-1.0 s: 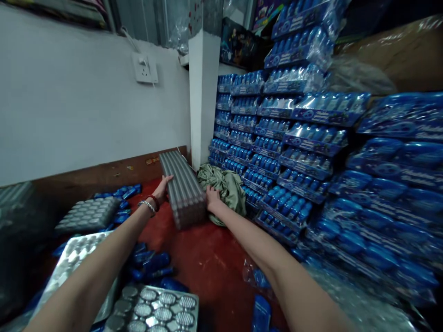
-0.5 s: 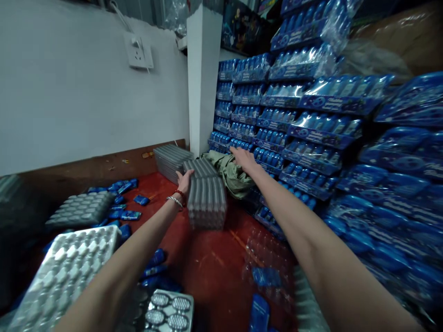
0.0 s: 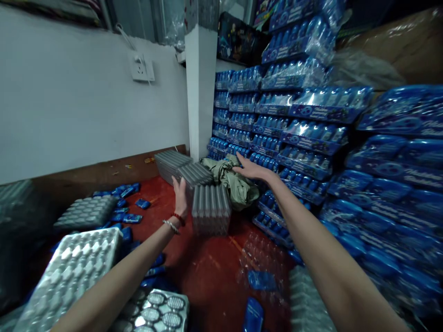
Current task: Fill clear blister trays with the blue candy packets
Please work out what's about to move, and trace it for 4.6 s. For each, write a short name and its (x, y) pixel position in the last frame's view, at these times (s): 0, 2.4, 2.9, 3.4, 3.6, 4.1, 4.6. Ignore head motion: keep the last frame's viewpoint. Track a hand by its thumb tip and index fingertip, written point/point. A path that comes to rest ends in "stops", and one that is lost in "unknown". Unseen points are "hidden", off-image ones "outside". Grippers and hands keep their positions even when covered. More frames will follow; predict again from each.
long stack of clear blister trays: (208, 201) (199, 188) (197, 190) (189, 188) (193, 187) (187, 178) (191, 175)
white charging cable: hidden (149, 83) (149, 83) (167, 103) (180, 87) (179, 104) (183, 108)
left hand: (183, 180)/(174, 175) (183, 154)/(179, 147) (203, 193)/(198, 175) (203, 193)/(198, 176) (202, 193)/(198, 175) (211, 215)/(217, 184) (207, 184)/(218, 172)
right hand: (231, 168)/(235, 152) (211, 197)/(203, 178) (184, 147)/(188, 137) (187, 131)/(185, 134) (206, 111)/(204, 115) (215, 142)/(212, 142) (213, 146)/(211, 146)

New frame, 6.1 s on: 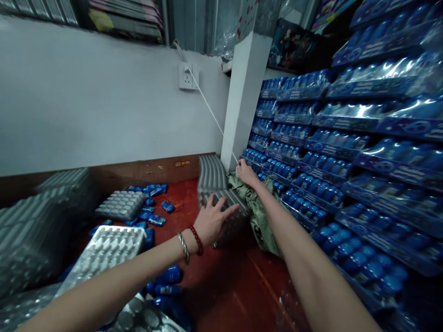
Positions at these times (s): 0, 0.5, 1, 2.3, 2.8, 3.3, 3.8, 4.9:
long stack of clear blister trays: (220, 196) (208, 213) (223, 182) (220, 181) (223, 179) (223, 183) (219, 180) (214, 180)
white charging cable: (214, 117) (213, 117) (213, 121) (203, 121) stops
green cloth: (263, 219) (263, 219) (263, 219) (269, 214) (255, 177) (254, 179) (282, 188) (274, 220)
left hand: (224, 221)/(237, 204) (198, 236)/(218, 221) (226, 201)/(236, 185) (231, 204)/(237, 187) (229, 199)/(237, 186) (233, 200)/(239, 187) (230, 198)/(238, 187) (229, 199)/(237, 187)
right hand: (238, 166)/(236, 165) (237, 167)/(234, 166) (238, 168)/(237, 165) (265, 223)/(257, 205) (259, 142)/(254, 139) (249, 162)/(255, 150) (315, 209)/(307, 197) (276, 268)/(270, 263)

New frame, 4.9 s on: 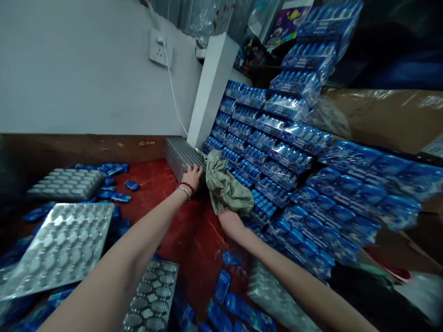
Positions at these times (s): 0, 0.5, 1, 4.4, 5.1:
long stack of clear blister trays: (184, 161) (186, 164) (184, 162) (179, 172) hidden
green cloth: (227, 187) (225, 188) (223, 188) (216, 173) (216, 173)
thick stack of clear blister trays: hidden hidden hidden outside (185, 180)
left hand: (196, 177)/(203, 168) (198, 178)/(203, 168) (197, 178)/(203, 168) outside (175, 173)/(159, 147)

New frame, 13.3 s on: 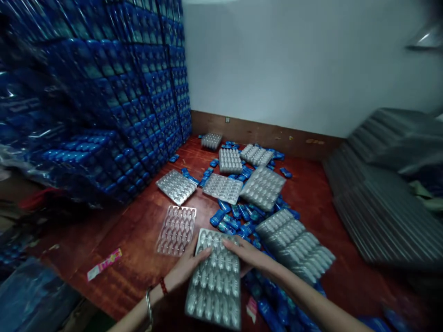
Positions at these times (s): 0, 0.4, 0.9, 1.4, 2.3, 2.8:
short stack of clear blister trays: (216, 279) (210, 265) (210, 265) (210, 265) hidden hidden
short stack of clear blister trays: (263, 188) (263, 188) (265, 186) (265, 176) (212, 276) (214, 289)
left hand: (209, 251)/(207, 233) (163, 185)/(146, 182) (262, 184)/(253, 180) unknown
right hand: (223, 241)/(221, 244) (259, 174)/(263, 170) (279, 169)/(273, 179) (275, 159)/(275, 165) (225, 223)/(225, 233) (226, 233)/(225, 239)

